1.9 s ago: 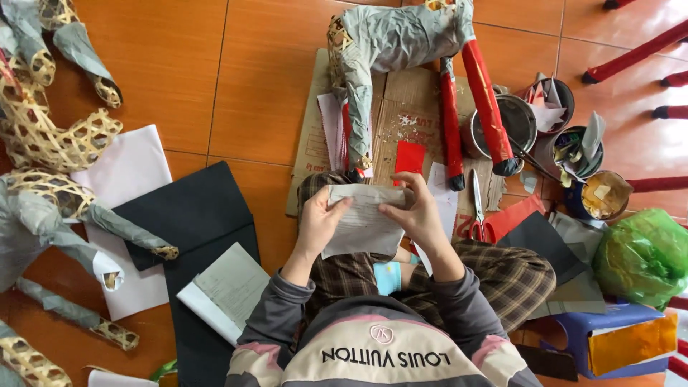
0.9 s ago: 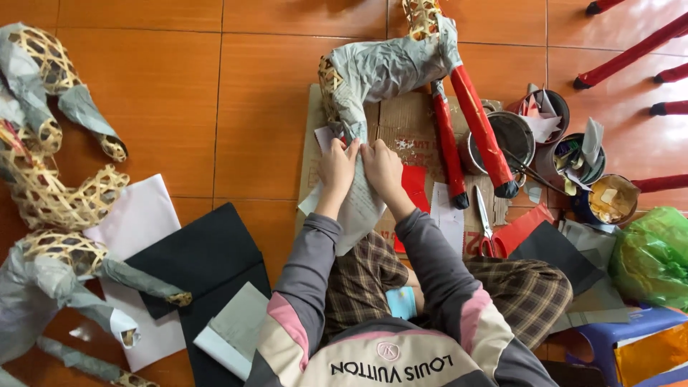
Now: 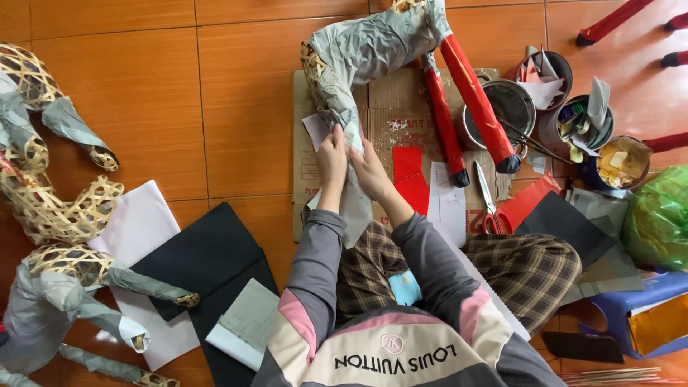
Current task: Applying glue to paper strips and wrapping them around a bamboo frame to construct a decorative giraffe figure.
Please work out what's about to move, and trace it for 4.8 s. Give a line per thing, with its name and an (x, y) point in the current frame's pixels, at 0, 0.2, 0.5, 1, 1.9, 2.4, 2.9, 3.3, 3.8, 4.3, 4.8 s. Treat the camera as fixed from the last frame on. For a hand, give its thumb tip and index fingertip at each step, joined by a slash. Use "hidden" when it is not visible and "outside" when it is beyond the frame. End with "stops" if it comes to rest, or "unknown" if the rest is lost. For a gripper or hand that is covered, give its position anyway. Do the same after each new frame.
paper-covered bamboo giraffe with red legs: (372, 52) (374, 54) (379, 60) (383, 66) (378, 65) (375, 65) (371, 58) (369, 62) (370, 58) (374, 57) (380, 53)
grey paper sheet: (355, 193) (349, 198) (363, 194) (377, 196) (381, 204) (369, 197) (365, 189) (366, 187) (363, 164) stops
left hand: (339, 126)/(345, 142) (348, 162)/(345, 149) (363, 170)/(350, 153) (372, 175)/(372, 168) (372, 174)/(368, 169) (370, 174)/(375, 175) (376, 180)/(374, 176) (372, 180)/(372, 177) (370, 163)/(367, 162) (381, 170)/(363, 158) (379, 171)/(374, 167)
right hand: (350, 146)/(356, 136) (348, 150)/(356, 151) (355, 150)/(359, 162) (410, 169)/(387, 164) (386, 242)/(393, 250) (375, 199)/(373, 186) (401, 210)/(388, 199) (373, 206)/(363, 203) (365, 184)/(377, 174) (356, 174)/(364, 150) (384, 154)/(403, 127)

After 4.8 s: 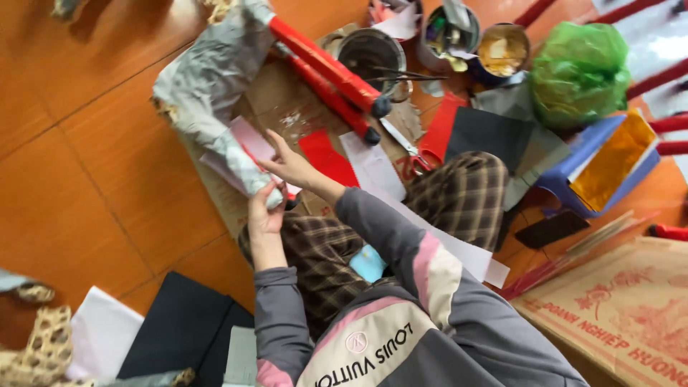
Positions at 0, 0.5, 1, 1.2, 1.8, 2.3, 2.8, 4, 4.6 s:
paper-covered bamboo giraffe with red legs: (212, 73) (220, 67) (220, 65) (215, 76) (193, 87) (193, 87) (193, 87) (191, 79) (193, 78)
grey paper sheet: (256, 181) (253, 177) (258, 176) (258, 182) (260, 192) (260, 192) (260, 192) (226, 170) (223, 167)
small black paper sheet: (489, 138) (487, 141) (493, 137) (519, 132) (310, 208) (286, 218) (274, 221) (254, 199) (243, 202)
left hand: (273, 179)/(269, 178) (268, 180)/(264, 185) (273, 180)/(271, 176) (278, 184)/(272, 184) (224, 231)/(229, 230) (246, 237)/(260, 223) (249, 229)/(261, 214) (244, 201)/(244, 205) (243, 198)/(248, 199)
right hand: (257, 166)/(266, 131) (516, 133)/(525, 138) (521, 153)/(528, 150) (527, 140)/(535, 139) (311, 198)/(320, 191) (307, 216)/(306, 202) (304, 233)/(266, 227) (291, 202)/(292, 186) (251, 192)/(246, 172)

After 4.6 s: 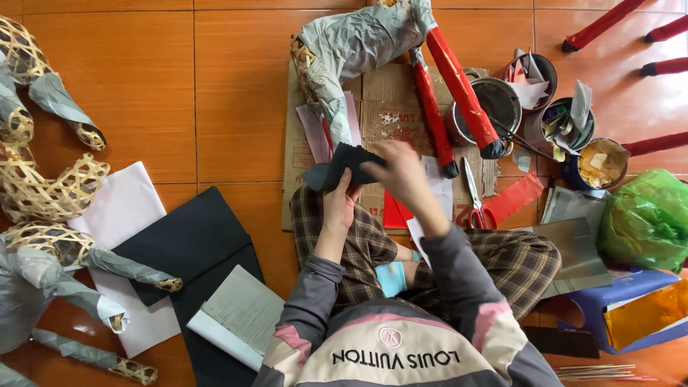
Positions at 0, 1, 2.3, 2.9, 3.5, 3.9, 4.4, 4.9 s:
paper-covered bamboo giraffe with red legs: (359, 43) (351, 51) (348, 54) (347, 51) (349, 49) (349, 49) (351, 48) (344, 54)
grey paper sheet: (340, 129) (343, 145) (343, 147) (340, 146) (341, 143) (340, 141) (341, 136) (338, 134)
small black paper sheet: (344, 169) (366, 179) (372, 172) (355, 177) stops
long red paper strip with white back: (419, 242) (419, 242) (419, 242) (419, 242) (419, 242) (419, 242) (419, 242) (458, 273)
left hand: (349, 165)/(348, 168) (363, 151)/(349, 139) (366, 162)/(358, 157) (361, 157)/(361, 158) (358, 152)/(359, 154) (361, 154)/(361, 158) (362, 152)/(362, 156) (359, 147)/(359, 157)
right hand: (366, 165)/(371, 146) (352, 169)/(354, 140) (367, 173)/(380, 176) (356, 168)/(366, 148) (356, 160)/(356, 157) (354, 159)/(360, 154) (343, 157)/(352, 129) (458, 231)/(456, 224)

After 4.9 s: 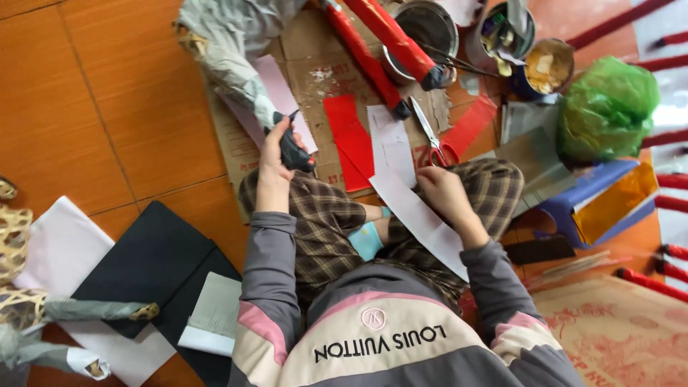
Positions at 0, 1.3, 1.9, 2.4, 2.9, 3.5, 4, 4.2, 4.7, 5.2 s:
paper-covered bamboo giraffe with red legs: (242, 13) outside outside (233, 9) (227, 14) (234, 13) (230, 14) (233, 10) (233, 18) (229, 19)
grey paper sheet: (263, 110) (270, 105) (266, 105) (263, 108) (259, 114) (265, 114) (260, 119) (264, 119) (274, 124) (269, 126)
small black paper sheet: (291, 148) (297, 145) (296, 144) (296, 164) (299, 163) (302, 165) (302, 165) (304, 164) (305, 167) (307, 170)
long red paper strip with white back: (421, 224) (424, 196) (411, 195) (368, 166) (300, 163) (324, 135) (328, 140) (332, 137) (350, 161) (344, 158)
left hand: (288, 119)/(292, 129) (295, 120)/(300, 117) (293, 118)/(296, 123) (262, 133)/(272, 134) (270, 148)/(269, 148) (270, 150)/(273, 150) (283, 157)/(269, 149) (301, 142)/(289, 133) (299, 140)/(298, 136) (261, 145)/(302, 144)
right hand: (417, 178)/(414, 172) (419, 31)/(422, 33) (389, 72)/(388, 40) (282, 149)/(258, 142) (316, 130)/(315, 159) (315, 132)/(322, 127) (311, 135)/(322, 127) (316, 135)/(327, 126) (307, 143)/(303, 142) (273, 145)/(290, 122)

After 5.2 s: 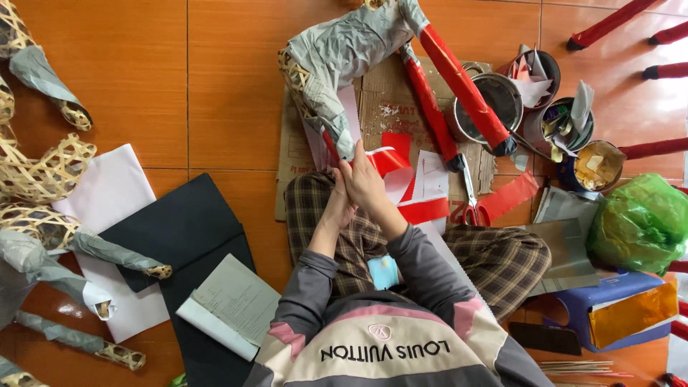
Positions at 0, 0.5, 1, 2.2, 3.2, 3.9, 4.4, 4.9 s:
long red paper strip with white back: (404, 191) (421, 209) (325, 171) (424, 97) (379, 142) (291, 159) (344, 64) (379, 111)
left hand: (334, 158)/(367, 167) (336, 159)/(378, 176) (312, 180)/(276, 166) (390, 157)/(385, 128) (370, 173)/(343, 147) (274, 153)/(236, 146) (387, 105)/(380, 56) (362, 143)/(353, 136)
right hand: (342, 160)/(361, 145) (338, 162)/(341, 168) (343, 158)/(341, 156) (351, 159)/(362, 164) (337, 149)/(342, 146) (338, 128)/(329, 147) (351, 147)/(355, 141) (362, 137)/(366, 145)

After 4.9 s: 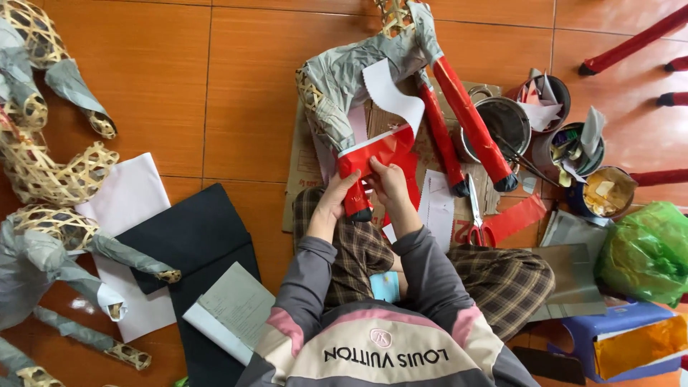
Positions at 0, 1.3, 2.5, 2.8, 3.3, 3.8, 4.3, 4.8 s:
long red paper strip with white back: (387, 134) (320, 169) (375, 136) (360, 147) (356, 154) (352, 178) (316, 154) (350, 134)
left hand: (368, 166)/(360, 157) (319, 170)/(281, 160) (367, 150)/(352, 142) (358, 148)/(346, 147) (360, 160)/(334, 148) (372, 182)/(338, 149) (293, 138)/(258, 124) (318, 131)/(296, 121)
right hand: (369, 157)/(373, 165) (334, 146)/(334, 160) (364, 138)/(370, 150) (366, 144)/(369, 155) (360, 154)/(364, 141) (332, 152)/(340, 152) (328, 144)/(336, 140) (354, 132)/(353, 140)

